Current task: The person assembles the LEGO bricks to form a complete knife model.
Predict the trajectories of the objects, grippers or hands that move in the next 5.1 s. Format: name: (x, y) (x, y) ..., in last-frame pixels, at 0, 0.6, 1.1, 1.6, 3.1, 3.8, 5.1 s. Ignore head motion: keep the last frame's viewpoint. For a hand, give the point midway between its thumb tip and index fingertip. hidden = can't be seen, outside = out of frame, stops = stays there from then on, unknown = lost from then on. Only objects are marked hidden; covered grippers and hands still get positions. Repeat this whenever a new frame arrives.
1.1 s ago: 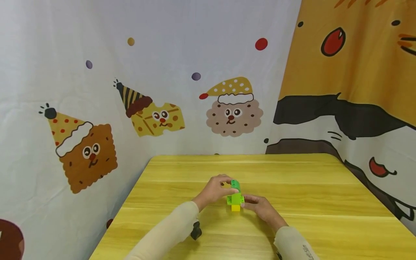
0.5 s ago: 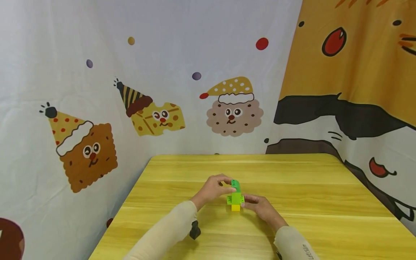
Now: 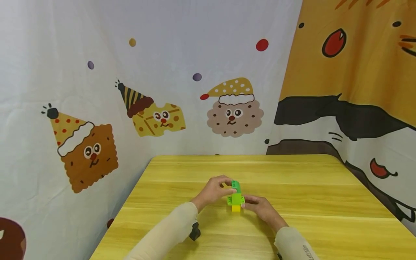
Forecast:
left hand: (238, 188) (238, 188) (236, 191) (235, 187) (233, 180) (231, 183) (229, 190)

